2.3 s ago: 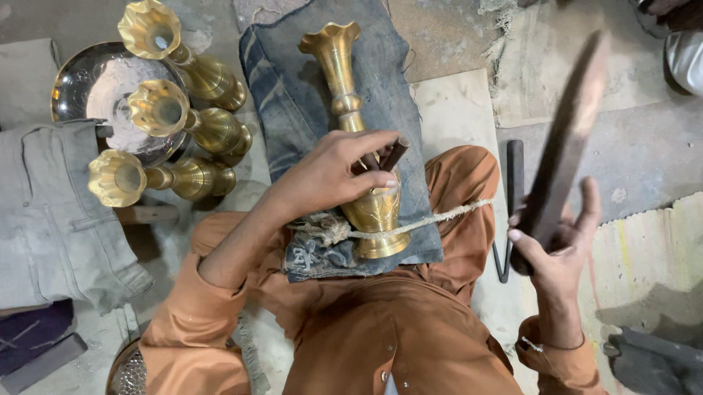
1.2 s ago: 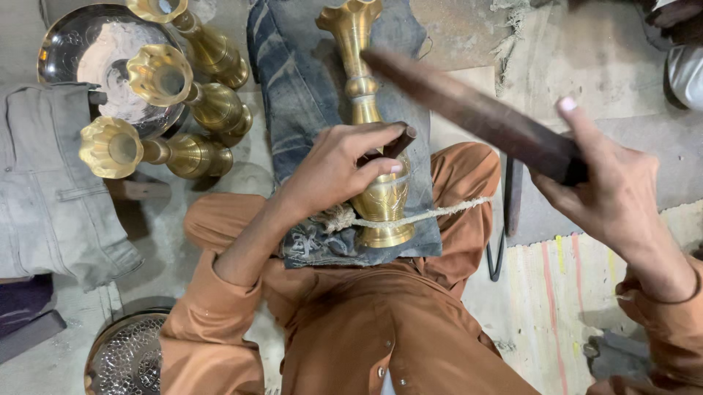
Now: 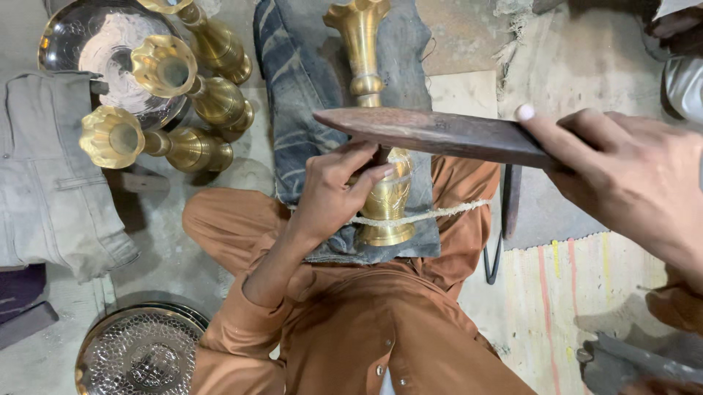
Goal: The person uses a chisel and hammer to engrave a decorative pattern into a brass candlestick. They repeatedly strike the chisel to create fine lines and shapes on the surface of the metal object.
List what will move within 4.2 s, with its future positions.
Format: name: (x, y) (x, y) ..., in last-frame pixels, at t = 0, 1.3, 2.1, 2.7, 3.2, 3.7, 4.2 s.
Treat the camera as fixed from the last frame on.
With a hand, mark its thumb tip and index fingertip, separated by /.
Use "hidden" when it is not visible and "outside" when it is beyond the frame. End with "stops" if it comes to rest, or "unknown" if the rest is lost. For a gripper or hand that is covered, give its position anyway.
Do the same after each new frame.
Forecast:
dark wooden mallet stick: (442, 135) (441, 76) (429, 86) (423, 156) (430, 169) (637, 161) (534, 153)
small metal chisel: (380, 157) (367, 165) (367, 167) (364, 181) (364, 188) (374, 155) (417, 154)
left hand: (388, 167)/(379, 138) (380, 176)/(368, 155) (377, 182)/(369, 161) (377, 187)/(370, 172) (378, 192)/(376, 168) (392, 174)/(389, 135) (412, 176)/(428, 133)
right hand: (550, 166)/(526, 113) (529, 163)/(552, 75) (530, 174)/(530, 97) (530, 173)/(504, 133) (533, 193)/(509, 149) (526, 211)/(545, 182) (514, 210)/(548, 206)

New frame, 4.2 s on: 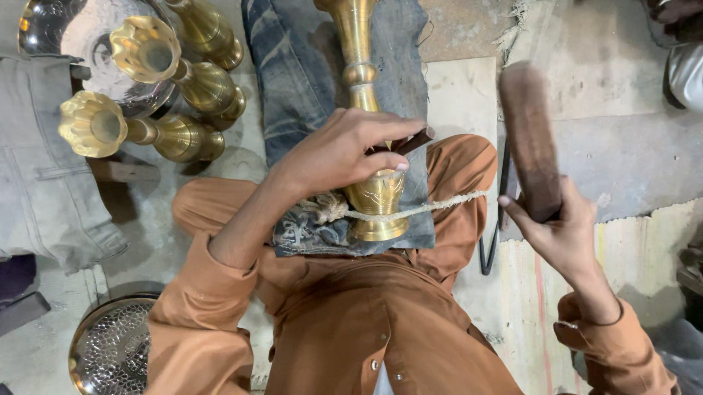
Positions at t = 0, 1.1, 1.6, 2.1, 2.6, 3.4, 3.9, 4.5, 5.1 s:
dark wooden mallet stick: (532, 143) (559, 77) (548, 75) (477, 93) (452, 113) (530, 82) (458, 140) (572, 87) (454, 120)
small metal chisel: (410, 144) (392, 141) (383, 149) (380, 159) (375, 156) (380, 156) (374, 144) (401, 140) (388, 144)
left hand: (404, 167)/(421, 122) (396, 159)/(395, 123) (389, 164)/(381, 133) (388, 170)/(378, 146) (388, 171)/(378, 139) (387, 175)/(380, 144) (387, 163)/(374, 128) (402, 162)/(404, 120) (393, 165)/(388, 131)
right hand: (510, 202)/(544, 197) (525, 147)/(559, 98) (525, 144)/(560, 70) (535, 148)/(553, 66) (527, 147)/(543, 75) (499, 149)/(522, 102) (525, 171)/(524, 117) (538, 151)/(590, 94) (524, 152)/(517, 102)

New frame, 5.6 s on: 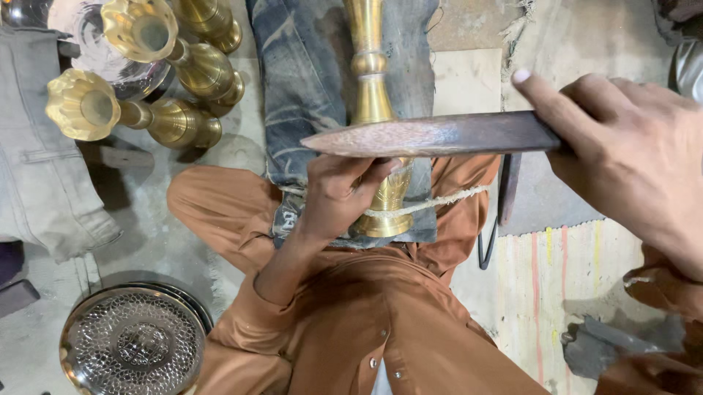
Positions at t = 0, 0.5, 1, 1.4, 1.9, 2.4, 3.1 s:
dark wooden mallet stick: (437, 135) (429, 113) (493, 66) (465, 139) (441, 154) (438, 122) (494, 129)
small metal chisel: (379, 165) (381, 153) (390, 158) (373, 141) (315, 104) (329, 66) (408, 143)
engraved brass candlestick vase: (372, 105) (372, 105) (372, 105) (372, 105) (375, 116) (379, 91) (406, 91)
left hand: (395, 163)/(387, 146) (393, 165)/(385, 141) (397, 171)/(390, 150) (385, 153)/(382, 128) (325, 100)/(314, 87) (343, 61)/(331, 49) (419, 156)/(420, 117)
right hand: (558, 145)/(525, 85) (522, 138)/(518, 68) (525, 153)/(561, 80) (532, 174)/(530, 124) (424, 226)/(425, 182) (413, 202)/(411, 160) (441, 195)/(454, 173)

